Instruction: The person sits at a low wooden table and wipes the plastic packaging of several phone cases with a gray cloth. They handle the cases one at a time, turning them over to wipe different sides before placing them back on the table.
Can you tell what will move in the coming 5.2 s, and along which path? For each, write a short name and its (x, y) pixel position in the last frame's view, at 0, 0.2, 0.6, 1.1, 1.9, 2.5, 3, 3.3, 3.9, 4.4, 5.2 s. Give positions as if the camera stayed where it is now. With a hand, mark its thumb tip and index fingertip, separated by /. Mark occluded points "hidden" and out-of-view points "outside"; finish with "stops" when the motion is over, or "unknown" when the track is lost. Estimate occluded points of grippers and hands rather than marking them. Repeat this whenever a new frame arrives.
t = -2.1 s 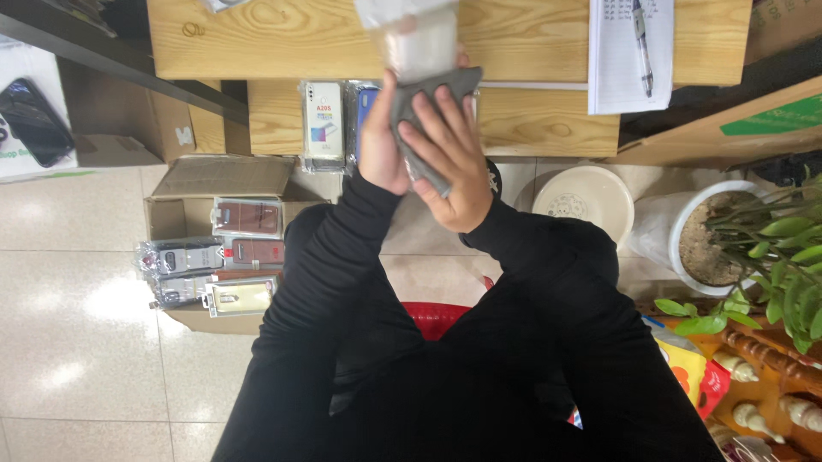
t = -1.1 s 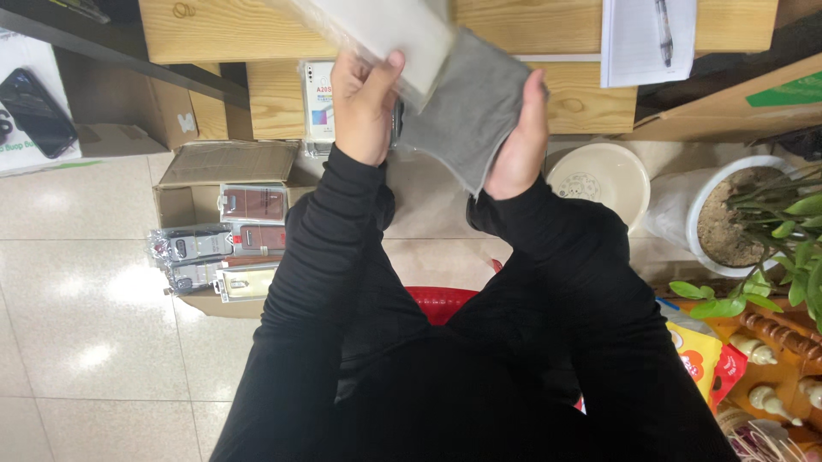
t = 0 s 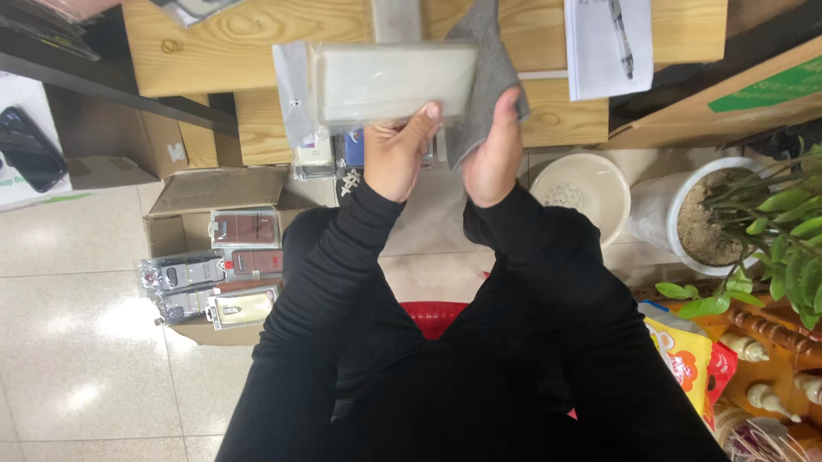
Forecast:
clear phone case in plastic packaging: (380, 86) (349, 74) (316, 56) (359, 60) (453, 114) (410, 87) (443, 107) (389, 66) (413, 59) (458, 112) (375, 75)
gray cloth: (488, 80) (456, 99) (428, 139) (414, 136) (518, 80) (448, 103) (512, 74) (485, 75) (419, 113) (492, 78) (378, 175)
left hand: (435, 112)/(427, 114) (411, 98)/(400, 73) (377, 85)/(372, 99) (340, 75)/(380, 59) (435, 118)/(463, 119) (394, 84)/(422, 57) (414, 103)/(441, 81) (363, 69)/(383, 47) (375, 87)/(417, 80) (459, 130)/(471, 91) (364, 71)/(350, 34)
right hand: (511, 102)/(474, 67) (478, 128)/(464, 92) (467, 117)/(432, 106) (441, 199)/(411, 143) (543, 104)/(526, 66) (471, 167)/(438, 105) (548, 59)/(559, 67) (501, 116)/(484, 58) (403, 177)/(393, 110) (507, 91)/(495, 28) (414, 240)/(372, 188)

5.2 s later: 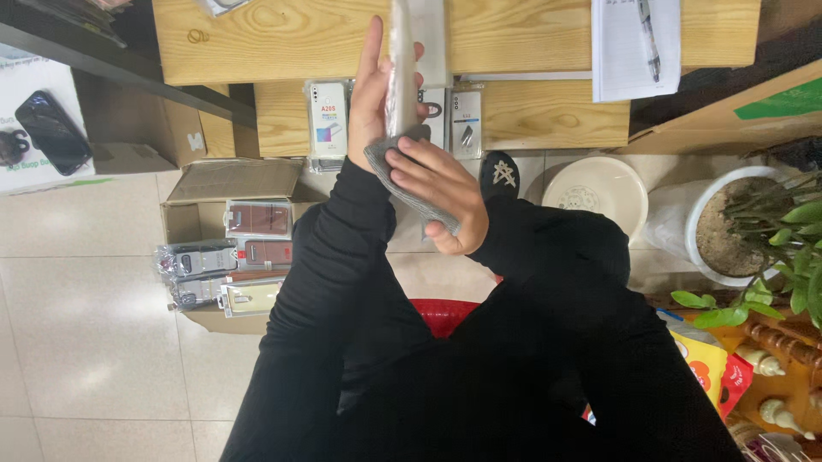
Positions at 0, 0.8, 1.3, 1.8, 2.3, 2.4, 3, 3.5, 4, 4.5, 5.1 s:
clear phone case in plastic packaging: (399, 71) (450, 130) (467, 130) hidden hidden hidden (453, 101) (453, 97) (454, 126) (443, 93) (468, 134)
gray cloth: (401, 169) (477, 110) (522, 88) (461, 112) (473, 112) (470, 122) (504, 95) (453, 108) (478, 110) (500, 103) (497, 101)
left hand: (390, 66)/(376, 29) (463, 120)/(457, 61) (473, 146)/(485, 75) (474, 145)/(488, 114) (464, 153)/(468, 158) (464, 154)/(473, 152) (447, 126)/(459, 93) (443, 128)/(454, 131) (449, 143)/(462, 145) (435, 129)/(456, 59) (460, 156)/(486, 86)
right hand: (434, 236)/(393, 182) (488, 173)/(471, 102) (559, 108)/(529, 76) (462, 183)/(434, 118) (456, 180)/(437, 117) (435, 200)/(416, 134) (530, 95)/(512, 57) (449, 156)/(435, 112) (483, 121)/(473, 75) (533, 84)/(500, 84) (503, 117)/(507, 68)

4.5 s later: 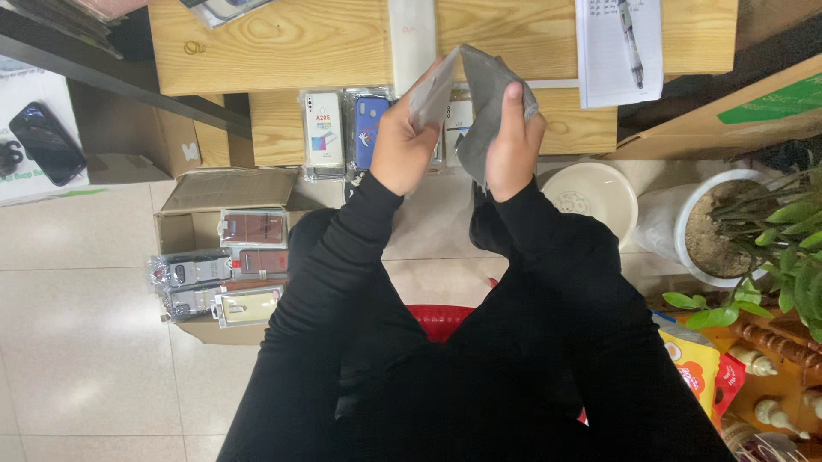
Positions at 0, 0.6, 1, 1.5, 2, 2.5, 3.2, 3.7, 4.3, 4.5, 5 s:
clear phone case in plastic packaging: (433, 100) (459, 140) (445, 150) (429, 160) (427, 128) (441, 128) (406, 100) (330, 74) (403, 74) (419, 91) (374, 94)
gray cloth: (488, 109) (485, 107) (491, 87) (464, 97) (486, 78) (460, 82) (421, 121) (399, 144) (494, 127) (513, 98) (449, 133)
left hand: (426, 135)/(445, 68) (451, 162)/(474, 93) (446, 152)/(471, 107) (443, 155)/(454, 128) (400, 82)/(423, 40) (419, 104)/(446, 75) (381, 82)/(398, 48) (254, 49)/(287, 20) (436, 106)/(432, 79) (455, 119)/(457, 111) (417, 102)/(415, 88)
right hand: (519, 91)/(488, 91) (491, 123)/(495, 76) (487, 132)/(480, 83) (462, 142)/(443, 106) (485, 115)/(474, 75) (444, 119)/(452, 64) (398, 180)/(377, 145) (403, 192)/(381, 172) (519, 88)/(495, 81) (543, 81)/(525, 50) (465, 116)/(453, 90)

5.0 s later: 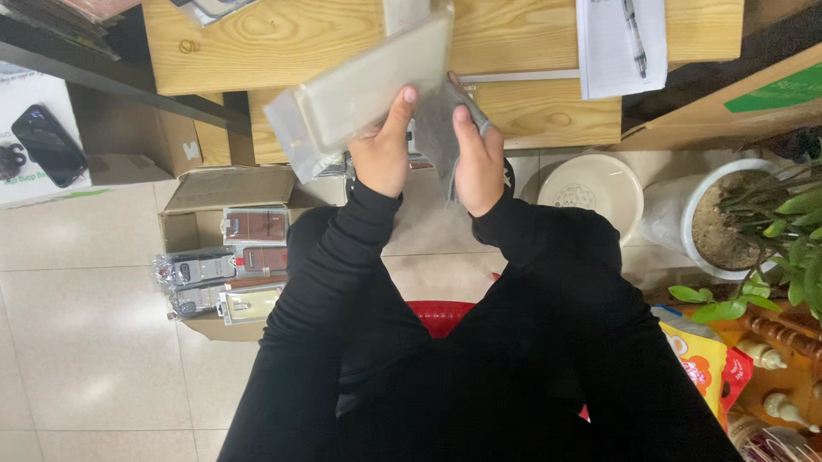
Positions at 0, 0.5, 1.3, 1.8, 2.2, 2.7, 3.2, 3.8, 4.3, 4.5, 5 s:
clear phone case in plastic packaging: (366, 90) (402, 71) (446, 102) (461, 123) (387, 81) (370, 68) (409, 67) (448, 145) (417, 110) (427, 108) (450, 103)
gray cloth: (443, 128) (503, 89) (455, 103) (512, 71) (461, 113) (493, 77) (403, 125) (463, 81) (444, 89) (438, 105) (486, 88)
left hand: (409, 97)/(408, 83) (436, 101)/(430, 80) (411, 118)/(450, 99) (449, 130)/(463, 105) (369, 76)/(397, 59) (348, 65)/(366, 29) (332, 89)/(381, 51) (455, 151)/(462, 104) (436, 124)/(426, 140) (444, 134)/(456, 113) (440, 128)/(452, 99)
right hand: (459, 110)/(447, 84) (486, 92)/(509, 53) (419, 185)/(398, 122) (534, 60)/(513, 29) (491, 123)/(471, 76) (507, 77)/(510, 59) (382, 196)/(379, 146) (479, 130)/(459, 75) (456, 140)/(433, 97) (433, 173)/(408, 122) (511, 78)/(506, 109)

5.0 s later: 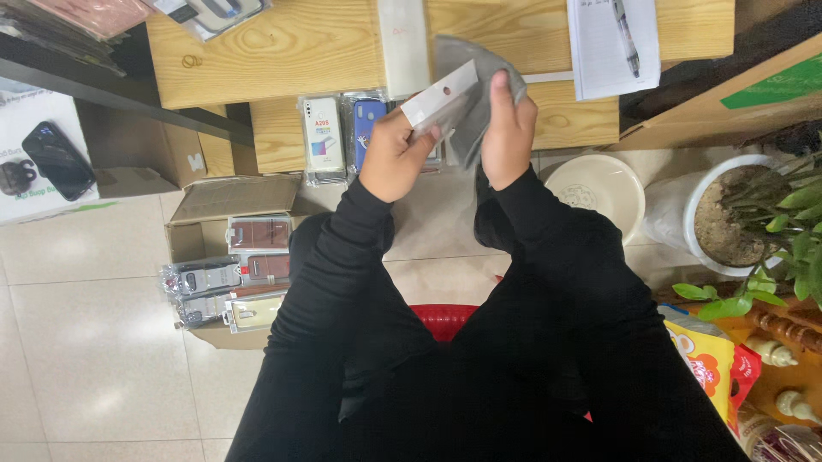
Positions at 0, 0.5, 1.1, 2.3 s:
clear phone case in plastic packaging: (444, 108) (430, 114) (413, 123) (351, 75)
gray cloth: (479, 92) (442, 97) (483, 80) (435, 131)
left hand: (435, 133)/(447, 104) (428, 144)/(444, 101) (411, 127)/(422, 76) (320, 66)/(330, 43)
right hand: (503, 82)/(499, 113) (442, 139)/(435, 91) (497, 98)/(476, 108) (450, 111)/(437, 107)

